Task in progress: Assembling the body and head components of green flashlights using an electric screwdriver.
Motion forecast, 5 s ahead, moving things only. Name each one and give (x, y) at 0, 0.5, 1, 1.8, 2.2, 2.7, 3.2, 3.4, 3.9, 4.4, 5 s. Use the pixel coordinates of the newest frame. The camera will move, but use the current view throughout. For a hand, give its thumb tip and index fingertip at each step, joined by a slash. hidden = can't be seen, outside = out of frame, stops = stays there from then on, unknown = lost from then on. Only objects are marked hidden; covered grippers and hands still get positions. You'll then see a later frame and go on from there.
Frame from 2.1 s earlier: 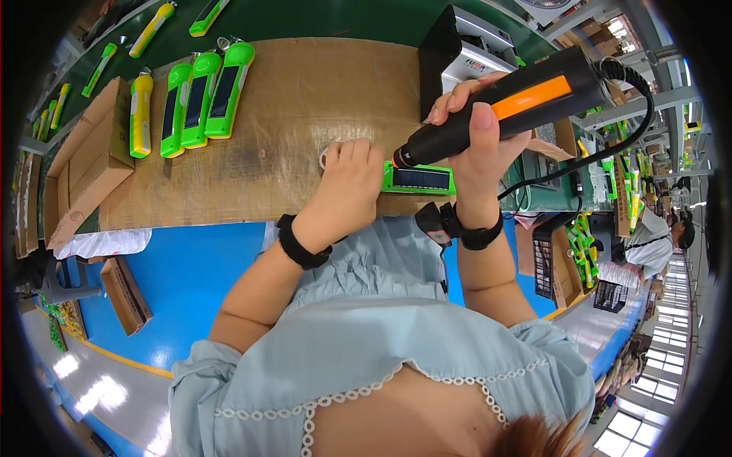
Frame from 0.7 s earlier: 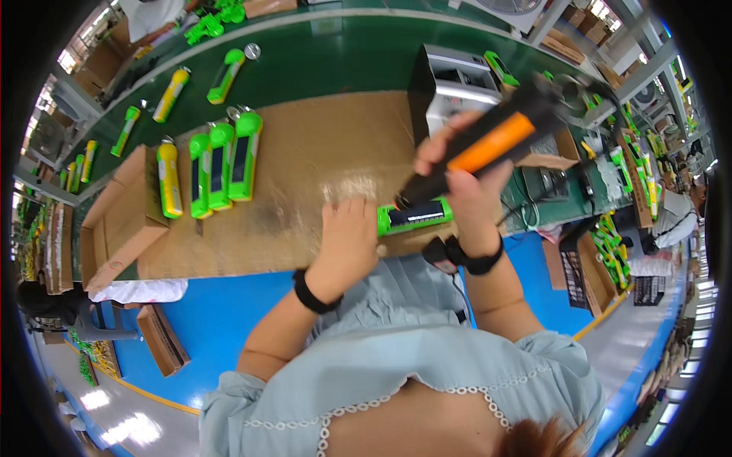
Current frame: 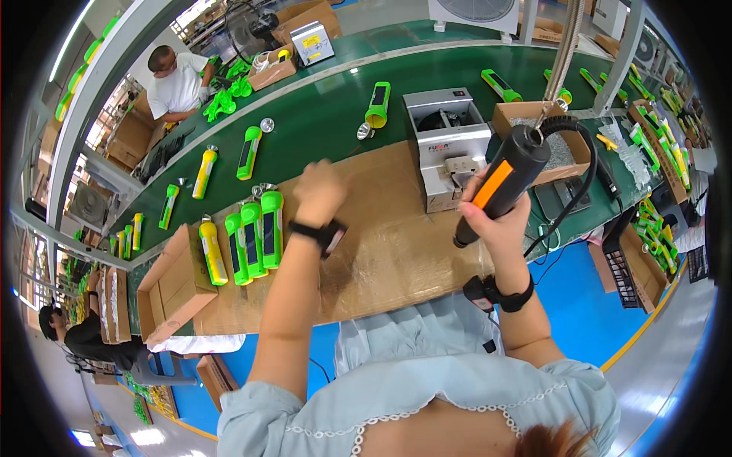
black and orange electric screwdriver: (501, 186) (539, 124) (508, 125) (506, 207) (489, 206) (480, 200) (526, 122) (506, 114) (493, 181) (463, 176) (510, 180)
green solar flashlight: (271, 230) (319, 247) (399, 259) (399, 257) (398, 256) (397, 248) (401, 258) (400, 259) (400, 259) (400, 261) (405, 256)
left hand: (349, 178)/(325, 170) (344, 275)/(325, 242) (422, 269)/(409, 242) unknown
right hand: (457, 206)/(481, 169) (506, 121)/(521, 107) (469, 122)/(485, 110) (467, 221)/(483, 187) (456, 220)/(472, 193) (444, 214)/(453, 189) (495, 110)/(508, 102) (477, 104)/(490, 102) (472, 174)/(480, 154) (440, 178)/(447, 165) (488, 178)/(503, 135)

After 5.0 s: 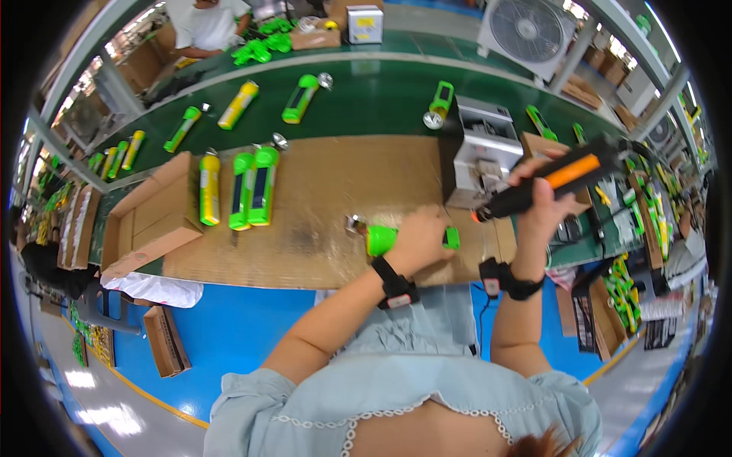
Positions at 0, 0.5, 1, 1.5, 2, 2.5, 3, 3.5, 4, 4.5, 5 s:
black and orange electric screwdriver: (551, 181) (519, 185) (519, 185) (519, 185) (519, 185) (547, 168) (553, 137) (539, 165) (421, 206) (404, 209) (396, 212)
left hand: (451, 250)/(447, 225) (358, 162)/(365, 163) (262, 169)/(268, 170) (245, 141)/(259, 147) (384, 245)/(380, 221) (395, 256)/(394, 229) (392, 255)/(392, 230) (392, 255)/(390, 229) (395, 252)/(393, 229) (395, 253)/(393, 227) (400, 256)/(386, 234)
right hand: (529, 177)/(542, 150) (448, 309)/(489, 255) (357, 301)/(358, 283) (344, 311)/(353, 293) (512, 221)/(540, 216) (527, 164)/(526, 137) (523, 120)/(536, 120) (533, 147)/(532, 140) (466, 197)/(464, 167) (441, 198)/(447, 169) (453, 202)/(453, 163)

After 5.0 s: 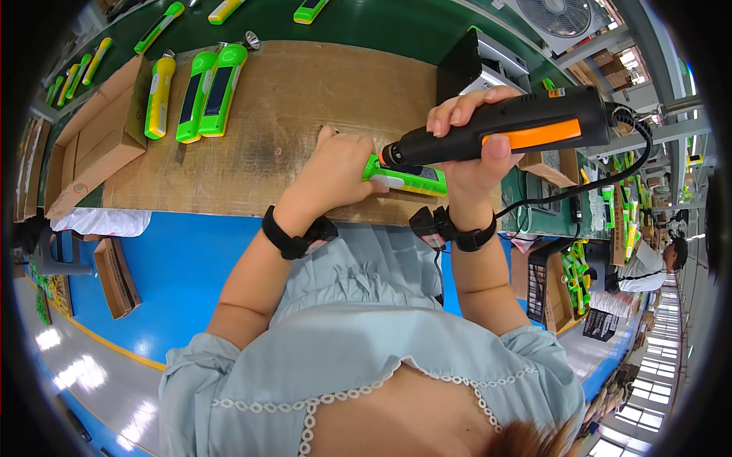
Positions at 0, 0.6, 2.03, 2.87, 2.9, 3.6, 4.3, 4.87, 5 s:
black and orange electric screwdriver: (501, 128) (508, 136) (613, 126) (555, 131) (550, 129) (532, 116) (467, 96) (660, 208) (622, 217)
green solar flashlight: (392, 175) (391, 175) (409, 187) (398, 190) (398, 190) (396, 188) (391, 190) (374, 160) (373, 120)
left hand: (379, 187)/(367, 159) (379, 189)/(366, 163) (348, 200)/(366, 166) (348, 201)/(365, 166) (349, 202)/(365, 166) (354, 202)/(367, 165) (356, 198)/(367, 162) (325, 209)/(307, 177) (329, 163)/(309, 134)
right hand: (492, 139)/(491, 93) (482, 144)/(487, 100) (565, 91)/(571, 94) (468, 115)/(471, 87) (468, 113)/(470, 86) (478, 111)/(474, 86) (397, 97)/(412, 86) (577, 190)/(585, 150) (553, 207)/(565, 173)

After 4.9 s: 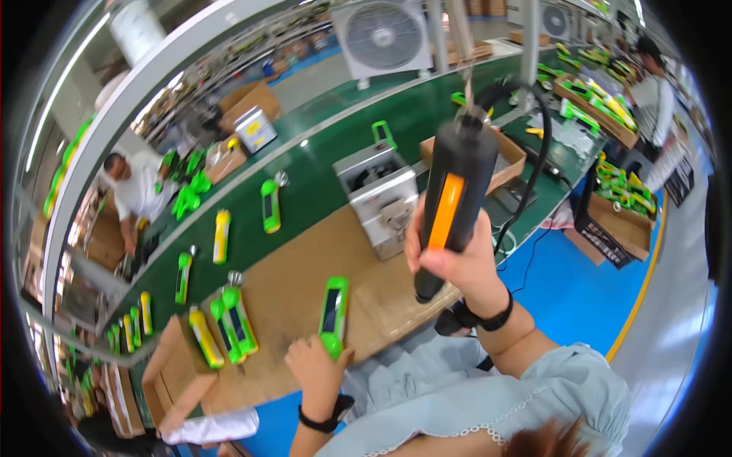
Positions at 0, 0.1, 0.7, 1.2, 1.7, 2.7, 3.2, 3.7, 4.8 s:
black and orange electric screwdriver: (454, 206) (472, 231) (479, 225) (421, 152) (444, 219) (408, 244) (427, 155) (421, 188) (384, 226)
green solar flashlight: (333, 319) (324, 290) (323, 177) stops
green solar flashlight: (271, 206) (271, 206) (277, 209) (330, 306) (353, 307) stops
left hand: (349, 355)/(321, 343) (336, 323)/(310, 313) (297, 230)/(288, 217) (353, 326)/(349, 301) (388, 310)/(381, 288) (390, 309)/(383, 286) (391, 309)/(386, 287) (393, 312)/(386, 290) (398, 312)/(383, 290)
right hand: (411, 261)/(415, 207) (436, 269)/(443, 221) (442, 251)/(454, 219) (386, 161)/(402, 147) (417, 237)/(422, 206) (374, 280)/(385, 249) (405, 134)/(414, 135) (395, 183)/(401, 176) (363, 246)/(366, 224)

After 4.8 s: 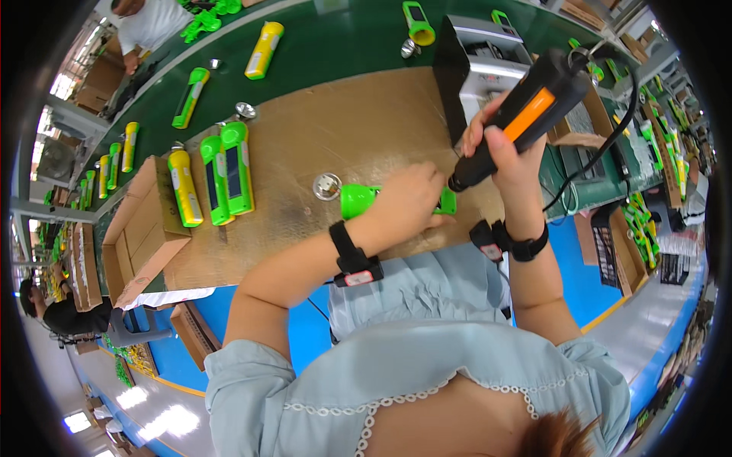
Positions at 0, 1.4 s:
black and orange electric screwdriver: (520, 120) (582, 92)
green solar flashlight: (398, 201) (454, 190)
left hand: (445, 218)/(438, 185) (436, 203)/(435, 172)
right hand: (485, 129)/(489, 104) (560, 69)/(562, 66)

